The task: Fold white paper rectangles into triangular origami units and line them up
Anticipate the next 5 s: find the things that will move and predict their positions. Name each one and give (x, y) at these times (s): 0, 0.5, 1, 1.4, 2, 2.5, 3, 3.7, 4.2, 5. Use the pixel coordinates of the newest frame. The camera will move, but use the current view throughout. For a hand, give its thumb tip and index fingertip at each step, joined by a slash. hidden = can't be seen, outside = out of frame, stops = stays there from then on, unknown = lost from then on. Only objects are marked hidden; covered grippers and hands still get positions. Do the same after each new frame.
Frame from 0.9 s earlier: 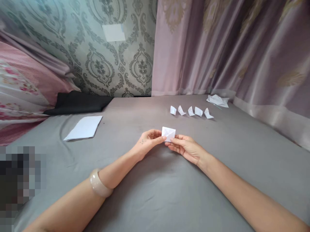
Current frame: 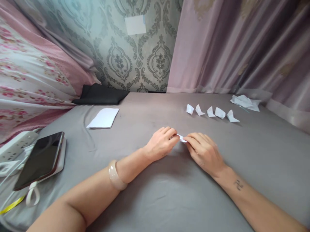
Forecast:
left hand: (177, 138)/(176, 141) (176, 144)/(173, 146) (173, 141)/(172, 144) (172, 139)/(171, 143) (172, 139)/(169, 143) (173, 140)/(180, 143) (171, 140)/(173, 136) (173, 139)/(170, 136) (176, 139)/(170, 137) (175, 141)/(174, 138)
right hand: (189, 142)/(183, 140) (185, 145)/(182, 146) (186, 141)/(184, 147) (185, 140)/(186, 146) (184, 140)/(186, 146) (191, 139)/(188, 139) (179, 151)/(175, 141) (179, 148)/(175, 139) (183, 145)/(175, 142) (178, 141)/(178, 137)

